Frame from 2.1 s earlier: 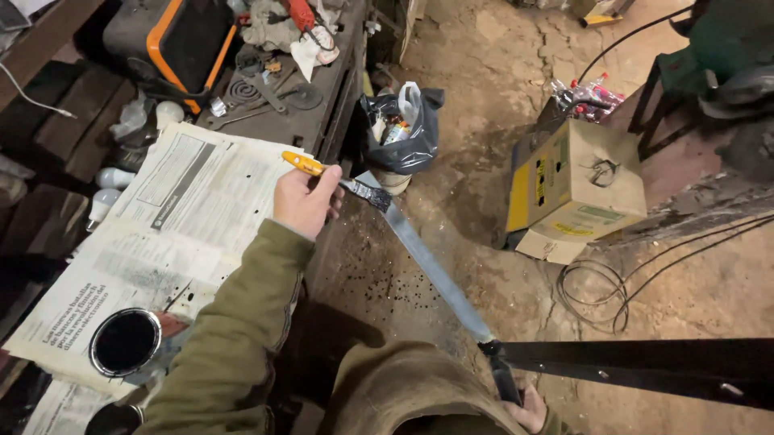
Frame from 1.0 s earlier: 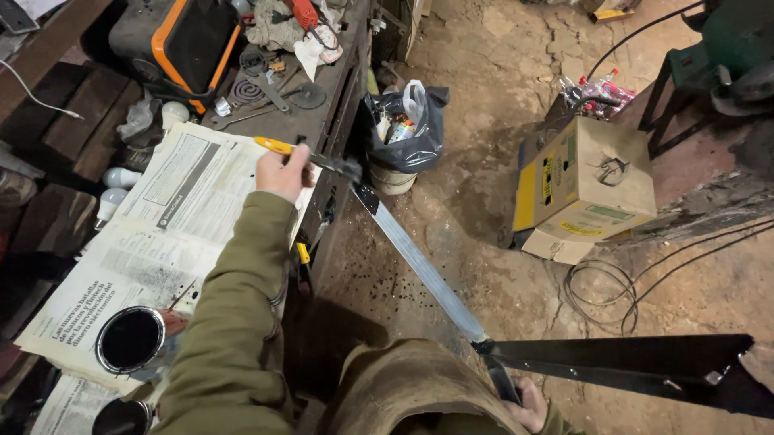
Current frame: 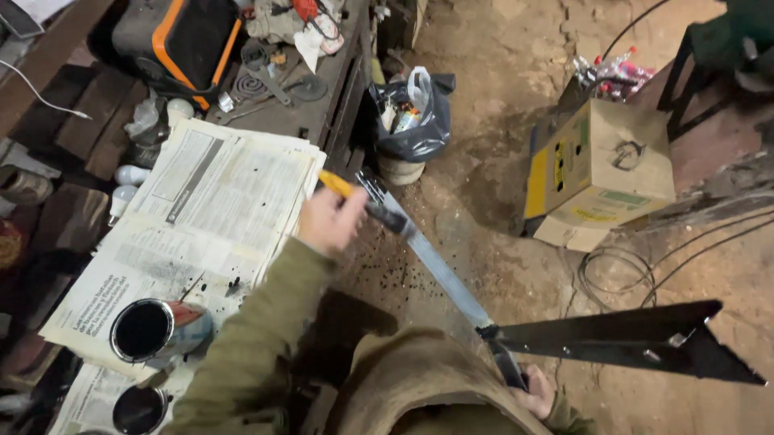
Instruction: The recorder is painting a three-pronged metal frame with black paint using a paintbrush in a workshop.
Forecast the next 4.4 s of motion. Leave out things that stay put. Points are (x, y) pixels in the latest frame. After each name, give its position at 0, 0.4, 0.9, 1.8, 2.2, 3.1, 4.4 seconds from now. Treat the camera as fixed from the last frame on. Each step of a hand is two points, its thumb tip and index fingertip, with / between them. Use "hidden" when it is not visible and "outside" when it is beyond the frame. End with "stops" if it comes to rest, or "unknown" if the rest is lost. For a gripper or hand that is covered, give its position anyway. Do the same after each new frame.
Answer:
yellow-handled paintbrush: (362, 201) (352, 182) (390, 216) (381, 214) (377, 213) (425, 256) (460, 288)
three-pronged metal frame: (491, 334) (490, 336) (489, 335) (489, 333) (487, 333) (492, 328) (516, 338)
left hand: (363, 193)/(361, 197) (350, 170)/(352, 181) (389, 210)/(389, 218) (382, 217)/(383, 212) (384, 215)/(382, 217) (430, 257)/(432, 259) (464, 293)/(457, 297)
right hand: (510, 392)/(513, 377) (509, 399)/(504, 385) (506, 398)/(503, 383) (508, 395)/(507, 383) (508, 394)/(510, 388) (512, 394)/(512, 387) (525, 399)/(529, 394)

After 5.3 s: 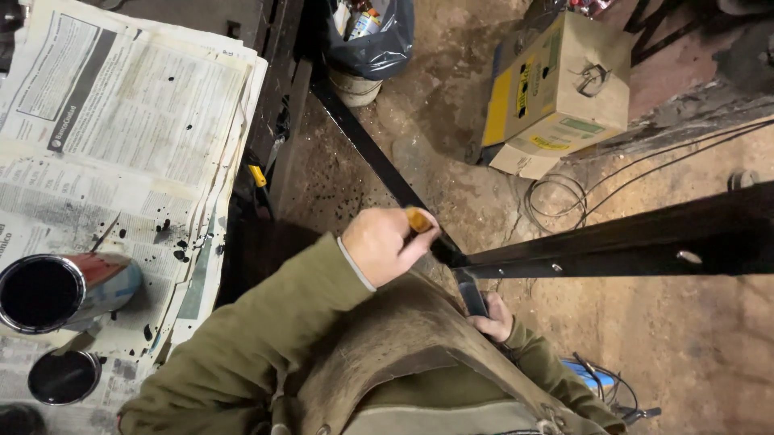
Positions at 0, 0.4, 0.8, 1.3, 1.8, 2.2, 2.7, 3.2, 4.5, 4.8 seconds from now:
yellow-handled paintbrush: (428, 232) (393, 194) (314, 103) (363, 154) (351, 181) (330, 197) (316, 225) (312, 229) (321, 246) (316, 246)
three-pronged metal frame: (460, 263) (458, 267) (453, 263) (450, 258) (445, 258) (469, 195) (514, 29) (468, 12) stops
left hand: (432, 233)/(430, 230) (405, 191)/(404, 193) (316, 96)/(313, 99) (356, 170)/(368, 158) (357, 179)/(358, 173) (330, 205)/(329, 190) (316, 237)/(311, 221) (314, 246)/(308, 230) (323, 263)/(316, 245) (318, 265)/(312, 248)
right hand: (471, 322)/(472, 318) (471, 323)/(471, 319) (466, 320)/(464, 312) (463, 315)/(464, 310) (460, 316)/(460, 310) (467, 255)/(470, 250) (460, 121)/(467, 112) (434, 110)/(431, 112) (436, 109)/(435, 120) (438, 109)/(438, 120)

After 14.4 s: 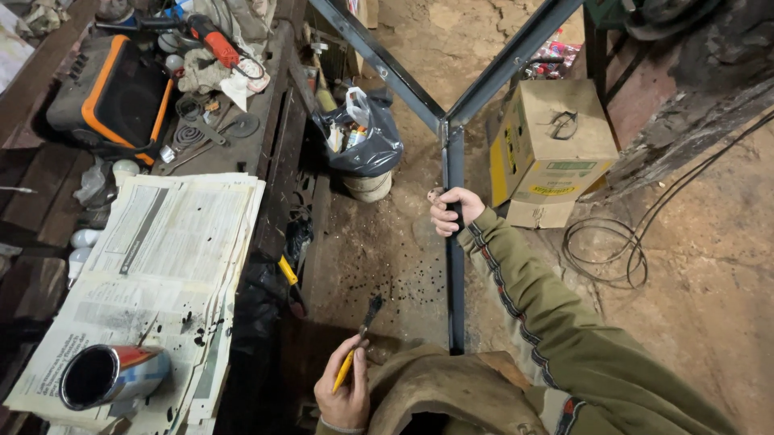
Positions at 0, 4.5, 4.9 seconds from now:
yellow-handled paintbrush: (360, 336) (239, 354) (292, 348)
three-pronged metal frame: (447, 124) (564, 147) (566, 184)
left hand: (360, 352)/(355, 336) (222, 357)/(240, 365) (282, 343)/(290, 341)
right hand: (444, 197)/(447, 206) (528, 208)/(529, 212) (565, 252)/(564, 251)

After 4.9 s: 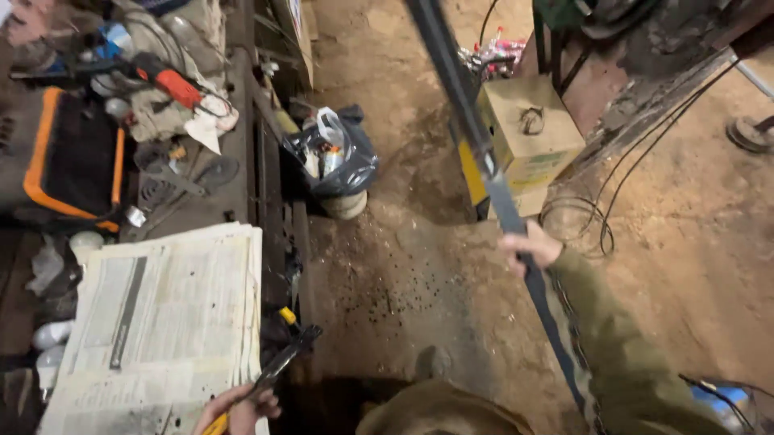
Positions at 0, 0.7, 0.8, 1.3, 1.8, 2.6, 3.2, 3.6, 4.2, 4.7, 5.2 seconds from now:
yellow-handled paintbrush: (259, 387) (342, 251) (347, 237) (358, 213) (357, 193) (335, 157) (384, 227) (400, 241) (435, 274) (451, 299) (462, 319)
three-pronged metal frame: (492, 175) (481, 324) (479, 328) (483, 335) (486, 335) (492, 342) (489, 329) (493, 329) (492, 323) stops
left hand: (246, 384)/(255, 380) (345, 254)/(347, 247) (349, 238)/(351, 234) (362, 213)/(365, 210) (364, 202)/(366, 190) (343, 165)/(341, 155) (392, 231)/(390, 222) (406, 252)/(404, 232) (436, 275)/(436, 266) (448, 297)/(448, 285) (461, 320)/(459, 309)
right hand: (503, 238)/(502, 237) (538, 410)/(548, 414) (539, 412)/(544, 416) (541, 425)/(531, 418) (540, 422)/(544, 426) (543, 429)/(538, 426) (540, 421)/(541, 423) (543, 417)/(545, 422) (541, 412)/(542, 415) stops

